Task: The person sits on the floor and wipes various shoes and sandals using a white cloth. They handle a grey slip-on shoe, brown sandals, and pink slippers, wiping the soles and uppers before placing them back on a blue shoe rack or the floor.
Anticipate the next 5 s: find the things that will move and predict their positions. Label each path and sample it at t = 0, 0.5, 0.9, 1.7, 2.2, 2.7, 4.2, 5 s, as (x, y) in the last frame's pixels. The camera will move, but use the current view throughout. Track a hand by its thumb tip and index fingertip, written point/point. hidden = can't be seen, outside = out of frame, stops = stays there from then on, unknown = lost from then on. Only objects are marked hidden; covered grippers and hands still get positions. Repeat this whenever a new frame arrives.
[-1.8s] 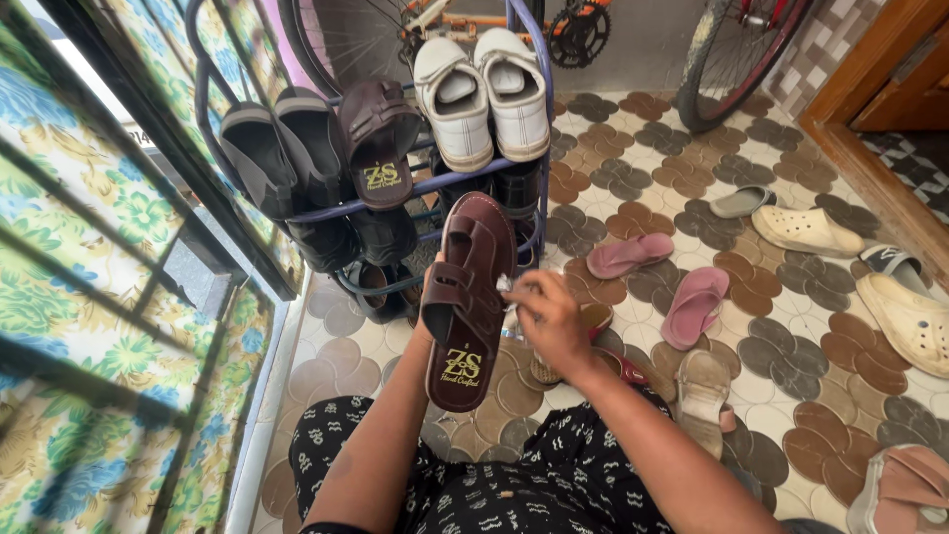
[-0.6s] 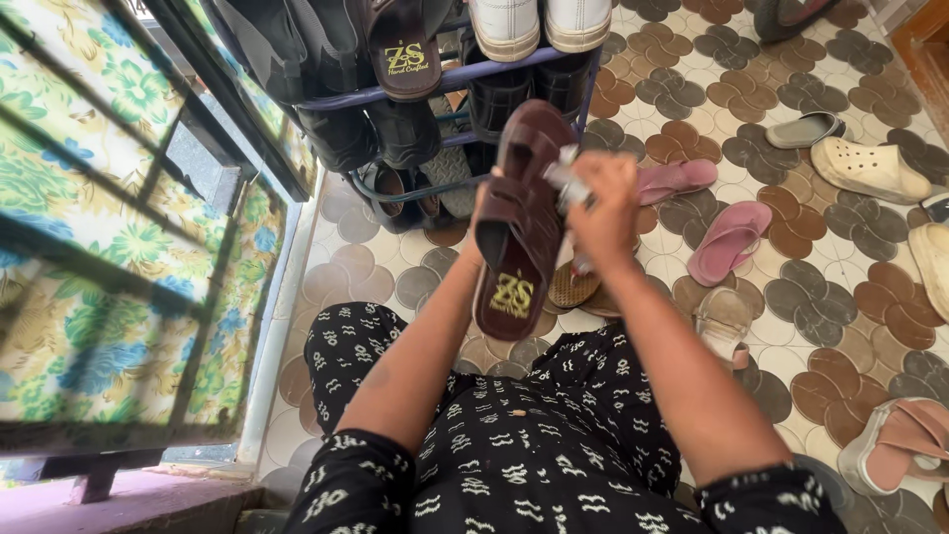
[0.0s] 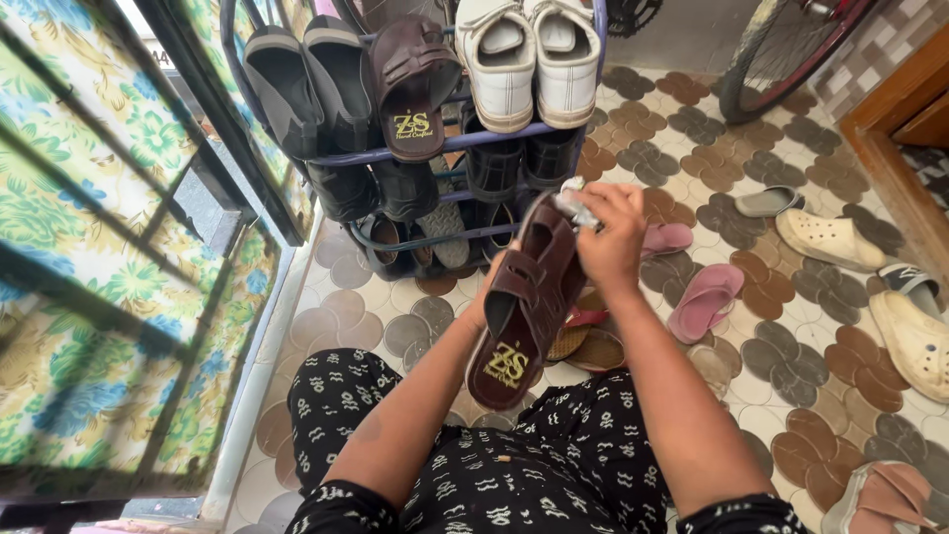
brown ZS leather sandal: (528, 301) (491, 193) (496, 121) (479, 33) (457, 58) (446, 52) (457, 66) (457, 66)
brown ZS leather sandal: (411, 89) (411, 89) (411, 89) (371, 26) (413, 48) (404, 42) (409, 82) (409, 82)
white cloth: (578, 208) (559, 267) (524, 181) (535, 51) (481, 59) hidden (540, 276) (534, 295)
left hand: (532, 277)/(533, 248) (450, 147)/(493, 156) (461, 74)/(449, 70) (353, 53)/(348, 47) (396, 94)/(377, 40) (395, 75)/(407, 22) (528, 257)/(535, 246) (522, 297)/(519, 297)
right hand: (585, 223)/(568, 192) (562, 242)/(554, 234) (485, 169)/(512, 167) (502, 34)/(509, 34) (460, 46)/(477, 53) (453, 52)/(464, 47) (540, 296)/(556, 269) (547, 297)/(552, 294)

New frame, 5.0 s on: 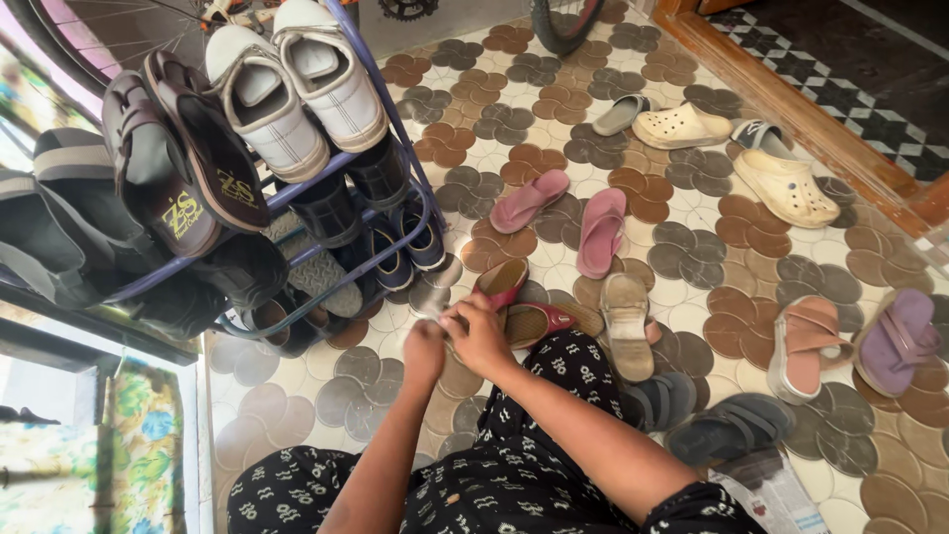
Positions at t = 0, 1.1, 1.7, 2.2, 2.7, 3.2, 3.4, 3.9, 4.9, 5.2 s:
white cloth: (440, 319) (544, 326) (432, 308) (400, 324) (420, 299) (423, 341) (394, 302) (418, 306) (401, 356) (420, 275)
red-strap sandal with tan sole: (498, 286) (482, 304) (376, 343) (361, 413) (406, 374) (335, 355) (342, 338) stops
left hand: (435, 323)/(433, 323) (498, 333)/(484, 322) (412, 336)/(379, 302) (422, 368)/(405, 330) (383, 313)/(421, 316) (306, 314)/(375, 292) (275, 324)/(360, 289) (260, 331)/(356, 282) (317, 322)/(351, 318) (372, 311)/(363, 290)
right hand: (446, 320)/(450, 314) (539, 310)/(536, 311) (435, 309)/(436, 288) (418, 325)/(393, 305) (432, 300)/(403, 289) (441, 327)/(403, 324) (420, 306)/(388, 288) (445, 323)/(428, 305) (428, 360)/(395, 351) (450, 289)/(420, 267)

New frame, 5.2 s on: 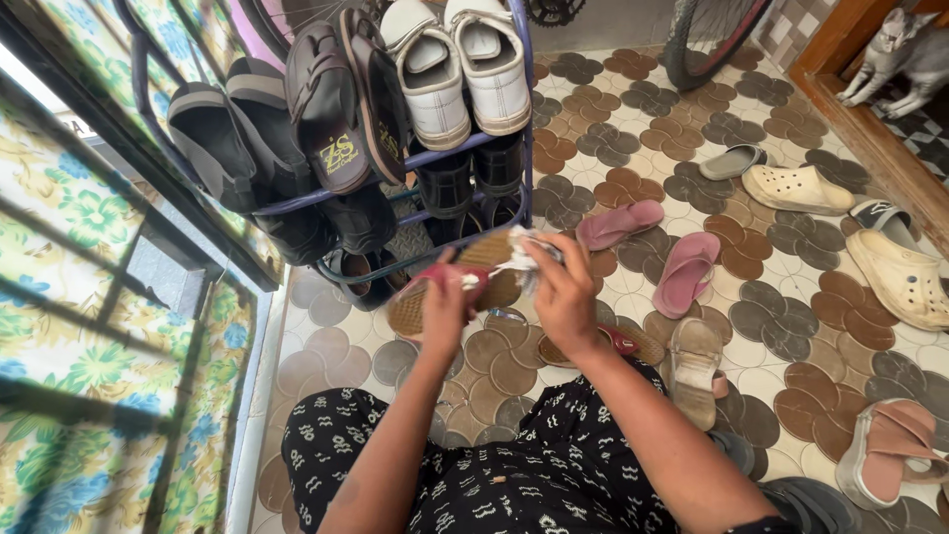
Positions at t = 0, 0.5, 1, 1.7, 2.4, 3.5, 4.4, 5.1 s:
white cloth: (525, 254) (551, 253) (523, 279) (507, 369) (519, 351) hidden hidden (499, 301)
red-strap sandal with tan sole: (460, 282) (446, 288) (443, 278) (449, 308) (480, 264) (508, 202) stops
red-strap sandal with tan sole: (611, 346) (611, 346) (611, 346) (611, 346) (611, 346) (590, 332) (530, 306) (513, 320)
left hand: (466, 276)/(458, 257) (490, 297)/(466, 283) (472, 273)/(451, 266) (441, 276)/(448, 273) (411, 190)/(361, 112) (395, 188)/(365, 119) (504, 322)/(489, 291) (505, 319)/(507, 297)
right hand: (548, 274)/(529, 246) (567, 274)/(543, 261) (525, 297)/(516, 285) (497, 357)/(509, 360) (514, 329)/(514, 338) (575, 303)/(579, 302) (509, 298)/(498, 280) (496, 313)/(488, 284)

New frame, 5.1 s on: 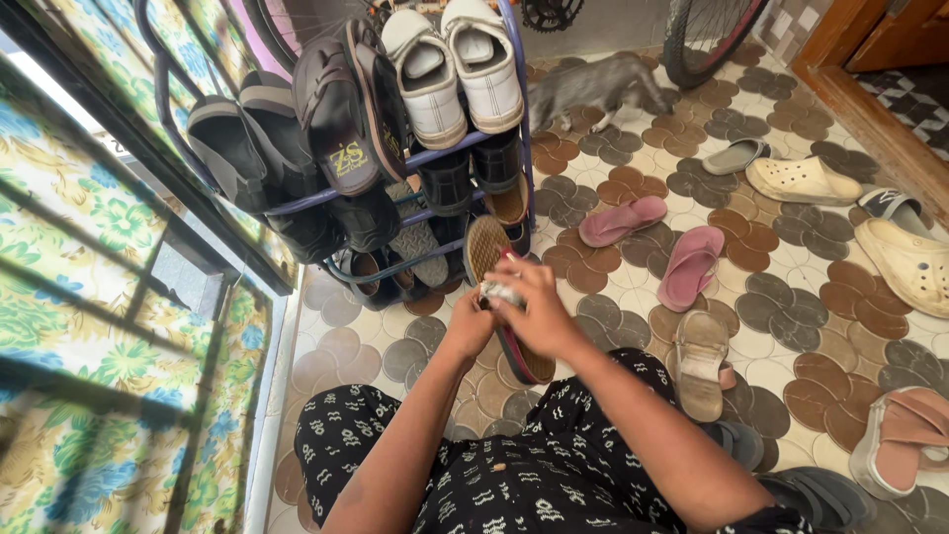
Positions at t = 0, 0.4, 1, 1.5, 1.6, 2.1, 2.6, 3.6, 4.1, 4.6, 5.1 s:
white cloth: (500, 292) (544, 242) (556, 259) (518, 290) (514, 293) (507, 318) (459, 260) (555, 367) (566, 332) (536, 359) (510, 383)
red-strap sandal with tan sole: (507, 301) (509, 297) (506, 300) (489, 298) (474, 309) (475, 299) (489, 308) (485, 295) (592, 240) (541, 302) (512, 302)
left hand: (508, 311)/(510, 290) (510, 322)/(505, 281) (506, 322)/(501, 282) (498, 320)/(491, 287) (488, 312)/(480, 292) (452, 290)/(461, 300) (452, 282)/(469, 286) (440, 278)/(456, 279) (493, 204)/(502, 197) (450, 276)/(454, 273) (495, 352)/(482, 353)
right hand: (497, 303)/(488, 275) (545, 253)/(531, 235) (561, 266)/(542, 250) (521, 291)/(502, 278) (515, 287)/(499, 270) (514, 351)/(496, 338) (460, 277)/(448, 256) (553, 332)/(550, 332) (561, 306)/(558, 316) (548, 331)/(550, 350) (515, 349)/(517, 362)

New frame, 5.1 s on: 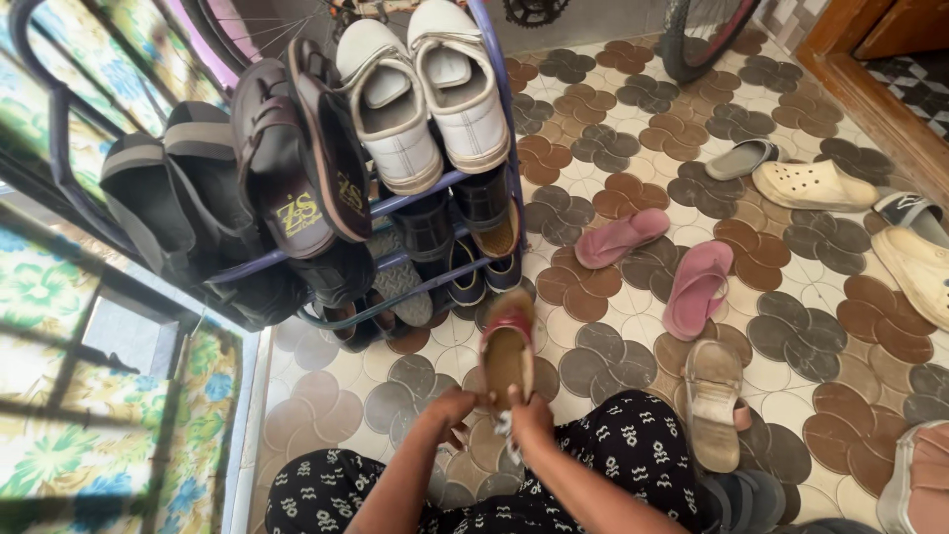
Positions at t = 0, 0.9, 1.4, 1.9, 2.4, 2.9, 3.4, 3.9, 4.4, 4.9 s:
white cloth: (507, 430) (511, 273) (511, 306) (569, 344) hidden hidden hidden hidden hidden hidden
red-strap sandal with tan sole: (507, 349) (459, 256) (454, 249) (442, 229) stops
peach cross-strap sandal: (922, 482) (922, 482) (922, 482) (922, 482) (922, 482) (922, 482) (922, 482) (934, 458) (763, 405) (763, 405)
left hand: (489, 400)/(475, 397) (445, 264)/(443, 258) (454, 269)/(429, 269) (552, 308)/(582, 326) (737, 431)/(723, 419) (754, 465)/(739, 455) (723, 417)/(718, 428) (696, 366)/(700, 390) (708, 387)/(688, 381) (705, 405)/(716, 364)
right hand: (512, 392)/(514, 404) (506, 269)/(508, 241) (509, 274)/(522, 260) (561, 349)/(570, 329) (707, 415)/(713, 395) (710, 479)/(738, 487) (767, 436)/(784, 445) (856, 480)/(911, 502) (838, 481)/(849, 469) (941, 499)/outside

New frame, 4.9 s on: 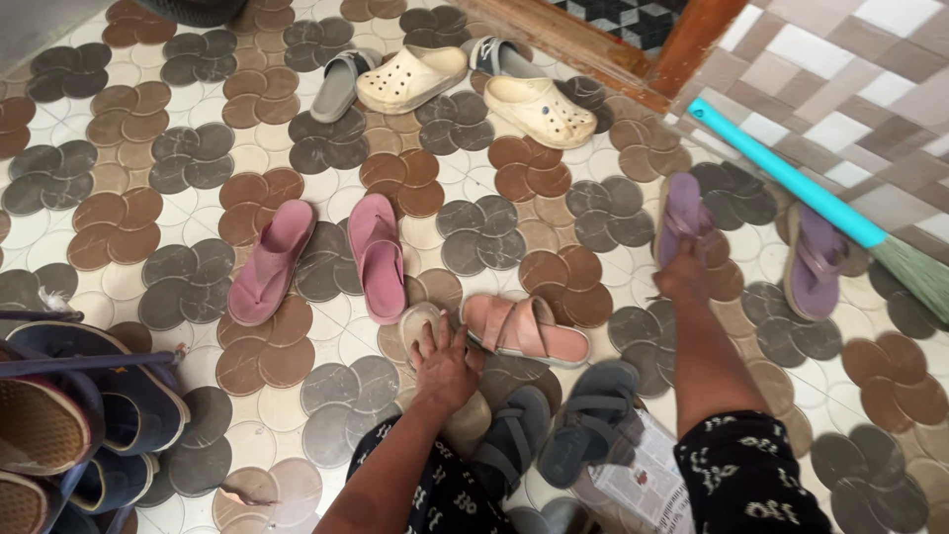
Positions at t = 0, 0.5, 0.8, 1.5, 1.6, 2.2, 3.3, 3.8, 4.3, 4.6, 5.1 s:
purple flip-flop: (682, 225) (662, 224) (612, 113) (527, 148) (510, 169) (447, 40) (757, 270) (593, 247) stops
purple flip-flop: (814, 263) (814, 263) (814, 263) (814, 263) (814, 263) (814, 263) (814, 263) (796, 230) (755, 226) (667, 257) (608, 288)
cream clog with charm: (540, 111) (540, 111) (540, 111) (483, 225) (473, 232) stops
cream clog: (411, 79) (411, 79) (411, 79) (411, 79) (411, 79) (382, 74) (475, 179) stops
left hand: (477, 370)/(461, 324) (458, 364)/(442, 291) (457, 351)/(439, 281) (446, 356)/(429, 287) (449, 356)/(430, 290) (454, 352)/(436, 284) (501, 391)/(515, 298) (502, 376)/(514, 284) (507, 358)/(517, 273) (521, 362)/(524, 279) (480, 362)/(471, 329)
right hand: (657, 274)/(687, 233) (651, 234)/(667, 226) (626, 135)/(631, 124) (557, 191)/(543, 187) (550, 178)/(541, 172) (449, 60)/(439, 59) (751, 276)/(753, 276) (765, 280)/(805, 217) (682, 225)/(703, 203) (631, 265)/(641, 240) (606, 296)/(624, 281)

